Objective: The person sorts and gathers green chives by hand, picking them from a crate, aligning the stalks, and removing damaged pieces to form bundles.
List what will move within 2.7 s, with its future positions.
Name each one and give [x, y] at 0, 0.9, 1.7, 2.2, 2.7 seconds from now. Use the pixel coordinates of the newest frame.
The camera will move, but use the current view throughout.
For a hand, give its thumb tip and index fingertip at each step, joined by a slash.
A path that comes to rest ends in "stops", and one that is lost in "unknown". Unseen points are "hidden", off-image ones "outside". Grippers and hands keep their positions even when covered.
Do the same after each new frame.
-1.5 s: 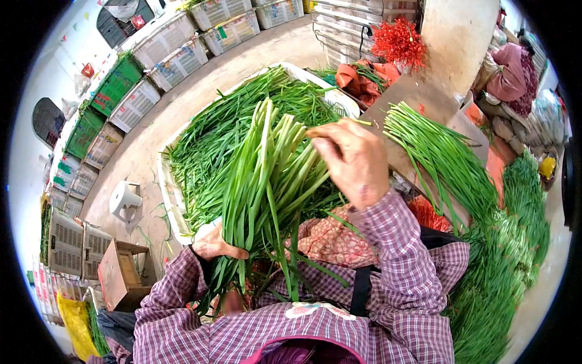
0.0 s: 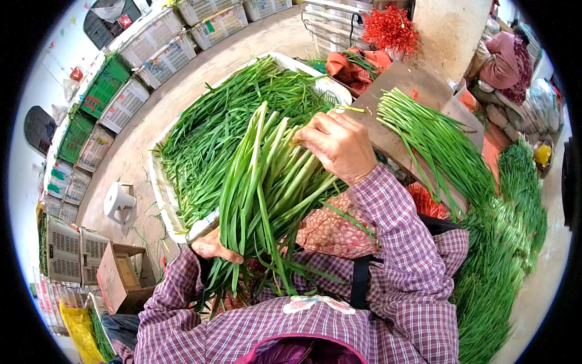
bunch of green chives: [264, 187] [259, 185] [248, 186] stops
left hand: [240, 263]/[247, 227] [248, 258]/[252, 225] [223, 263]/[235, 232] [226, 261]/[237, 232] [234, 263]/[239, 231]
right hand: [304, 142]/[306, 137] [285, 159]/[292, 157] [326, 157]/[322, 128] [329, 143]/[333, 131] [289, 177]/[302, 154]

